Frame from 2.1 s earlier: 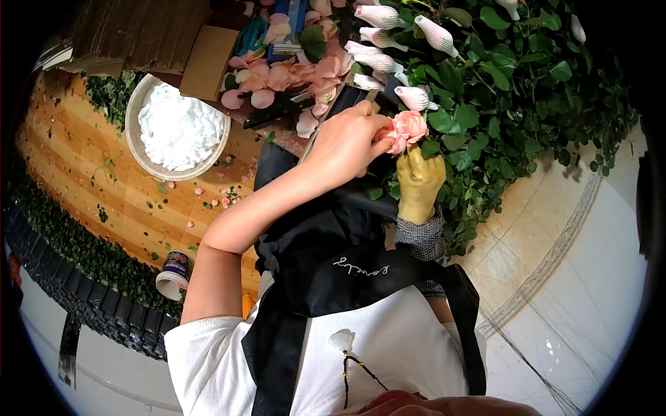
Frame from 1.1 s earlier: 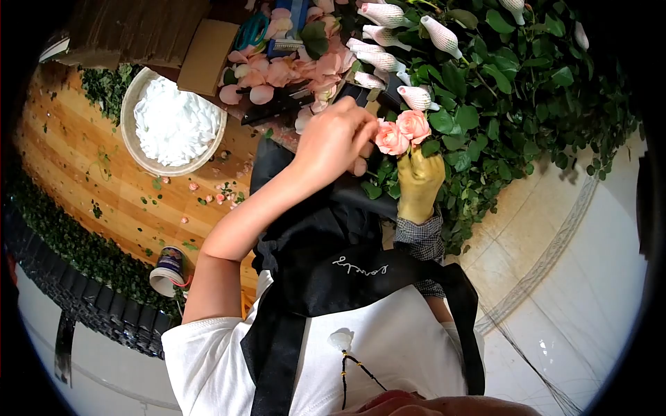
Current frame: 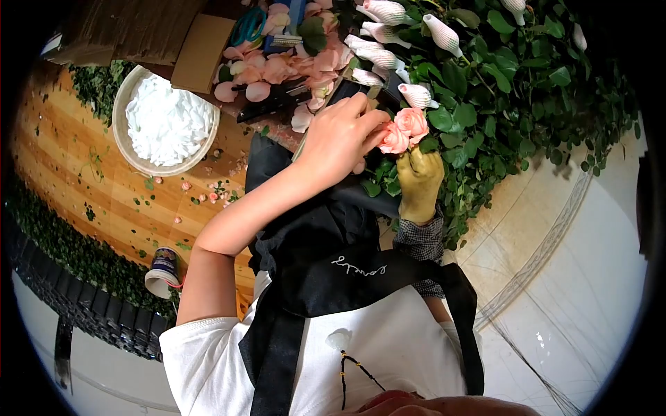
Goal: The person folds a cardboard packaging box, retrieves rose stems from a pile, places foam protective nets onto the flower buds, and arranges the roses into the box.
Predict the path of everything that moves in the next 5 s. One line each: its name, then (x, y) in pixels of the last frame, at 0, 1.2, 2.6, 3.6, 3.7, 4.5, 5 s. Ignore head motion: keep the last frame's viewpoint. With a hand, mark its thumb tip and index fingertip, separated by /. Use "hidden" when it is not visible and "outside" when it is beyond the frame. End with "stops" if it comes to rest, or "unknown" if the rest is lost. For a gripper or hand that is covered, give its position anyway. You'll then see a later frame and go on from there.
left hand: (381, 132)/(383, 120) (368, 131)/(366, 124) (380, 143)/(376, 133) (373, 138)/(387, 119) (374, 139)/(391, 120) (292, 102)/(280, 108) (330, 115)/(328, 108)
right hand: (404, 148)/(404, 142) (399, 146)/(406, 129) (407, 148)/(408, 141) (403, 147)/(406, 140) (402, 153)/(405, 147) (406, 142)/(409, 141) (390, 136)/(401, 126)

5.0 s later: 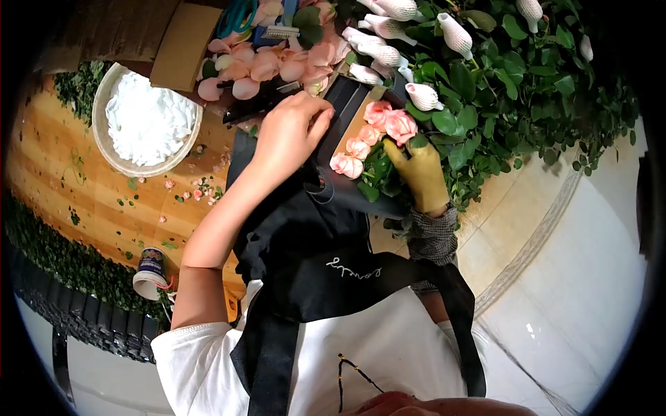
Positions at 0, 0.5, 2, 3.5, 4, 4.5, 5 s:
pair of pink roses: (393, 122) (388, 123) (374, 114) (374, 114) (374, 114) hidden hidden
black corrugated wrapping sheet: (343, 187) (343, 187) (343, 187) (343, 192) (408, 206) (374, 169) (379, 182)
small brown cardboard piece: (185, 47) (185, 47) (185, 47) (185, 47) (185, 47) (187, 34) (255, 77)
left hand: (327, 115)/(325, 108) (380, 135)/(374, 105) (328, 120)/(323, 100) (363, 149)/(351, 146) (363, 135)/(349, 137) (201, 61)/(163, 53) (286, 133)/(252, 77)
right hand: (389, 137)/(400, 127) (380, 149)/(389, 140) (366, 166)/(373, 147) (396, 184)/(395, 163) (452, 305)/(462, 268) (381, 162)/(404, 121) (381, 161)/(401, 126)

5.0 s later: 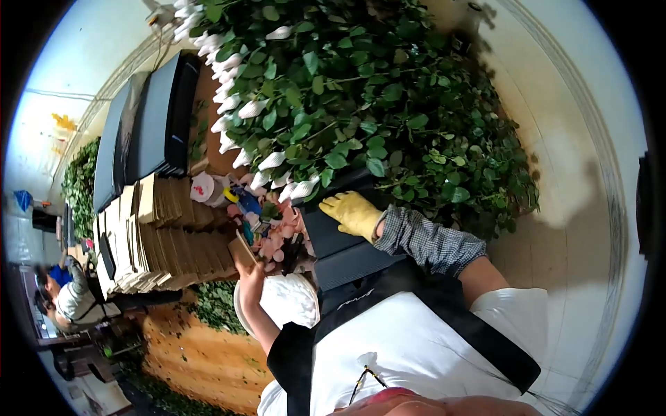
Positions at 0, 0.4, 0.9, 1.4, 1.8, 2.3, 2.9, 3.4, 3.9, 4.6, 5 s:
small brown cardboard piece: (242, 252) (326, 223) (330, 229) (325, 218) stops
pink rose stem: hidden hidden hidden hidden hidden hidden hidden (344, 209) (377, 225) (373, 230) hidden
pink rose stem: hidden hidden hidden hidden hidden hidden hidden hidden hidden (280, 95) (365, 218)
white foam net sleeve: hidden hidden hidden hidden hidden hidden hidden (279, 247) (324, 230) hidden hidden
white foam net sleeve: hidden hidden hidden hidden hidden hidden hidden hidden hidden (233, 111) (327, 227)
left hand: (259, 259)/(250, 252) (325, 226)/(320, 233) (320, 229)/(318, 207) unknown
right hand: (342, 227)/(323, 205) (340, 217)/(337, 212) (343, 232)/(333, 213) (343, 233)/(330, 211) (342, 232)/(328, 209) (341, 232)/(326, 208) (353, 117)/(346, 105) (387, 172)/(370, 163) (410, 213)/(410, 213) (349, 88)/(335, 82) (404, 214)/(399, 213)

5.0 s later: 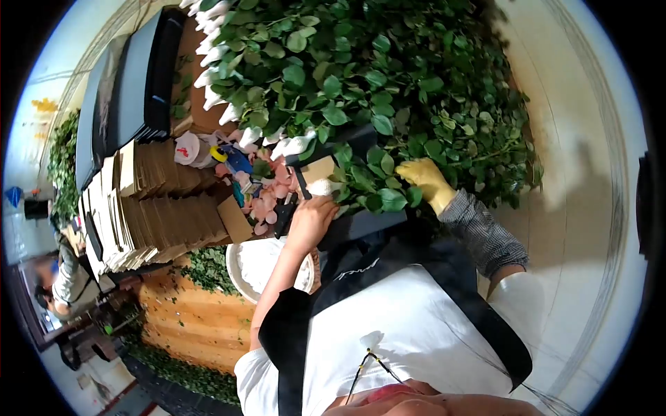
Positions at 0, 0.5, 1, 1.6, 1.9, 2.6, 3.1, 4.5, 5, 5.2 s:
pink rose stem: (369, 182) (396, 201) stops
pink rose stem: hidden hidden hidden (335, 79) (271, 68) (346, 1) (366, 175) hidden hidden hidden
white foam net sleeve: hidden hidden hidden hidden (177, 117) outside (319, 182) hidden hidden hidden
left hand: (336, 211)/(334, 207) (325, 209)/(332, 191) (334, 199)/(336, 186) (334, 202)/(333, 185) (333, 201)/(331, 184) (333, 200)/(327, 184) (333, 199)/(330, 183) (333, 199)/(319, 181) (334, 198)/(319, 171) (337, 200)/(327, 175)
right hand: (409, 177)/(403, 176) (339, 191)/(343, 180) (377, 163)/(379, 155) (382, 90)/(373, 75) (350, 55)/(328, 34) (428, 27)/outside (398, 167)/(393, 165) (409, 145)/(392, 135) (412, 157)/(401, 148) (409, 154)/(401, 138)

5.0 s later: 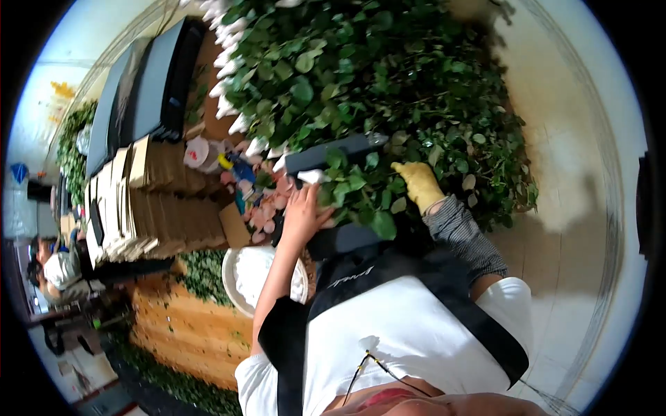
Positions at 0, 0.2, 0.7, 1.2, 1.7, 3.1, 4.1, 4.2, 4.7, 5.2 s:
pink rose stem: (364, 202) (364, 202) (364, 202) (364, 202) (364, 202) (364, 202) (364, 202) (357, 201) (357, 201) (350, 201)
pink rose stem: hidden hidden hidden (351, 30) (347, 164) (335, 168) stops
white foam net sleeve: hidden hidden hidden hidden hidden (315, 224) (277, 247) hidden hidden hidden
white foam net sleeve: hidden hidden hidden (281, 26) (299, 177) (292, 178) stops
left hand: (329, 209)/(316, 182) (331, 210)/(324, 186) (334, 209)/(325, 183) (331, 208)/(320, 185) (332, 208)/(320, 185) (311, 243)/(305, 231) (268, 223)/(273, 231) (299, 212)/(294, 219) (313, 201)/(322, 209) (304, 195)/(304, 210)
right hand: (406, 175)/(396, 167) (403, 172)/(397, 157) (391, 119)/(386, 116) (444, 65)/(424, 46) (406, 158)/(401, 151) (307, 216)/(284, 204) (324, 208)/(323, 197) (343, 206)/(347, 197) (348, 204)/(352, 197) (348, 202)/(351, 199)

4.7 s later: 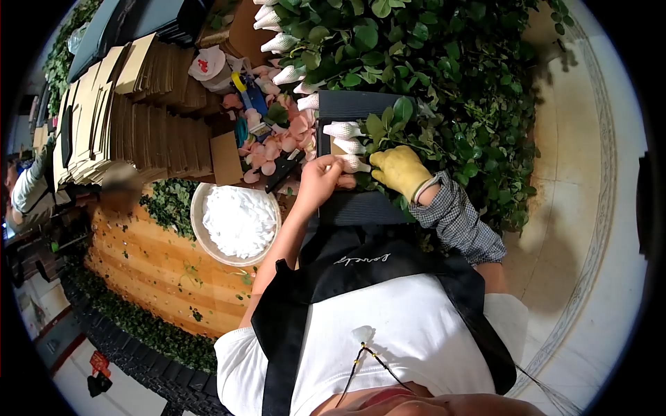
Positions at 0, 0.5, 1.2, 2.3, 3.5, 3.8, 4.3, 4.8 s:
pink rose stem: (383, 132) (383, 132) (383, 132) (383, 132) (380, 122) (375, 124) stops
white foam net sleeve: (353, 164) (346, 163) (297, 177) hidden hidden hidden hidden hidden
white foam net sleeve: (350, 146) (350, 146) (350, 146) (309, 190) (299, 165) (297, 157) hidden hidden
white foam net sleeve: (342, 129) (342, 129) (342, 129) (342, 129) (343, 121) (302, 117) hidden hidden
left hand: (343, 158)/(349, 170) (330, 148)/(320, 163) (279, 152)/(280, 157) (332, 151)/(325, 149) (352, 121)/(335, 122) (285, 120)/(293, 127) (188, 227)/(184, 228) (296, 160)/(304, 164)
right hand: (374, 172)/(378, 165) (373, 169)/(376, 167) (365, 162)/(372, 155) (377, 140)/(380, 144) (369, 138)/(378, 136) (369, 134)/(375, 130) (373, 142)/(371, 131) (360, 153)/(359, 145)

